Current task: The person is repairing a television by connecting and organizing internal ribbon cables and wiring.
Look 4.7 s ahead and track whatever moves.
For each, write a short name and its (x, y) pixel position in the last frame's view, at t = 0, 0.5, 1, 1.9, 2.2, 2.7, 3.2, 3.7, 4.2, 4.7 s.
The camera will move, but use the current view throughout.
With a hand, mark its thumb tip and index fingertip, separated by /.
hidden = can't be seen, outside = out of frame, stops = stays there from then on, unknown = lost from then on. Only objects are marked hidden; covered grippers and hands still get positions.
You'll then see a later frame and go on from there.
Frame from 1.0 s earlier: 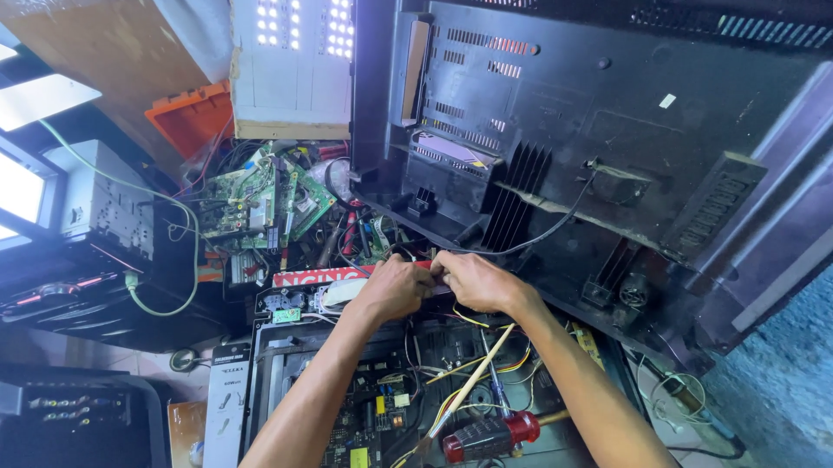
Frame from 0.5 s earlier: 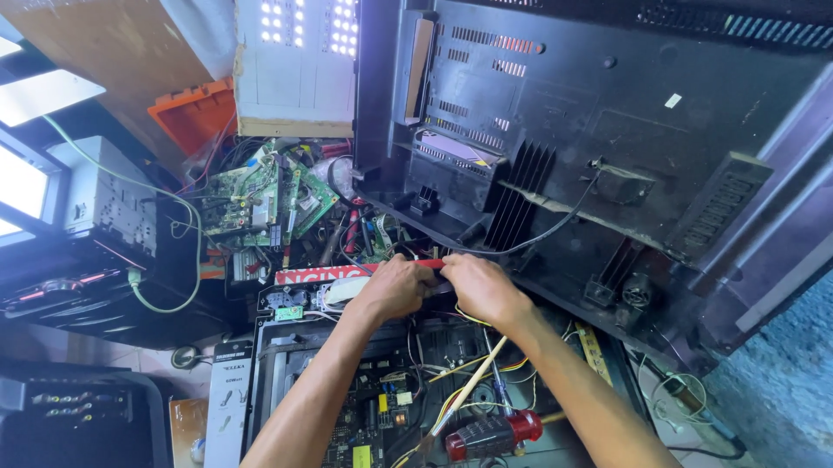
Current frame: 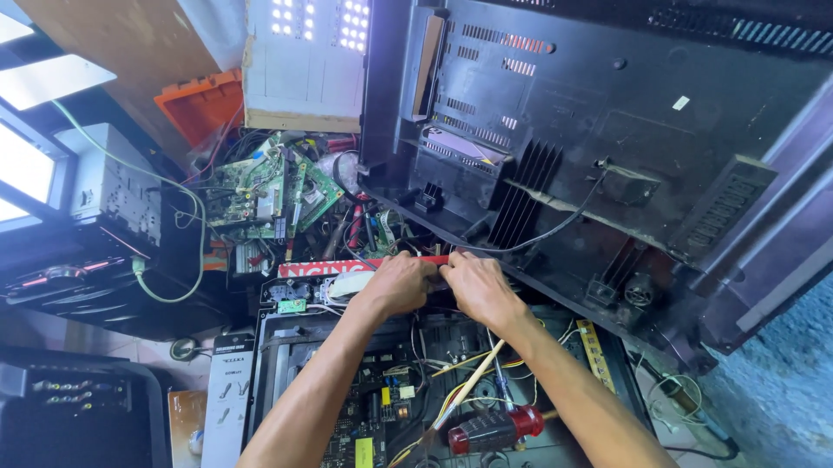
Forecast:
left hand: (424, 287)/(427, 289) (423, 287)/(426, 291) (423, 292)/(426, 295) (416, 299)/(421, 295) (424, 294)/(425, 293) (422, 298)/(426, 294) (420, 301)/(428, 295) stops
right hand: (460, 286)/(448, 280) (448, 280)/(452, 284) (462, 292)/(454, 287) (454, 274)/(440, 272) (448, 255)/(433, 254) (454, 278)/(444, 276) (456, 293)/(452, 297) stops

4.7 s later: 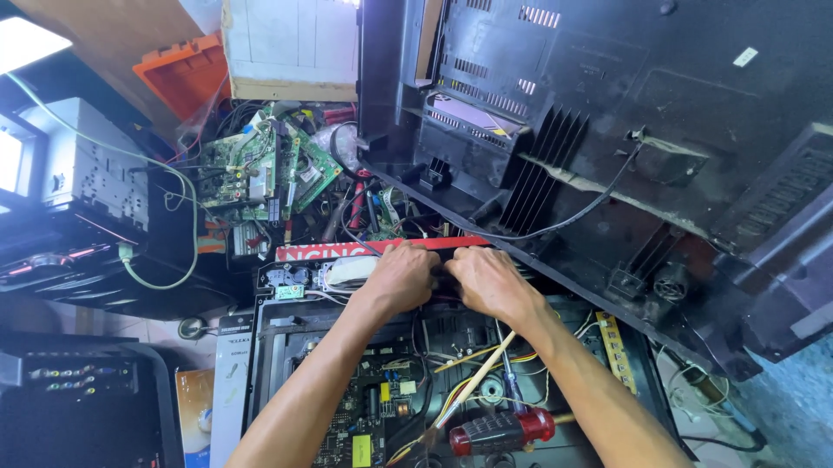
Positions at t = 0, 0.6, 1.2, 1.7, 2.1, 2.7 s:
right hand: (467, 283)/(464, 283) (460, 286)/(458, 278) (462, 282)/(459, 277) (465, 279)/(458, 273) (466, 274)/(451, 267) (461, 276)/(458, 270)

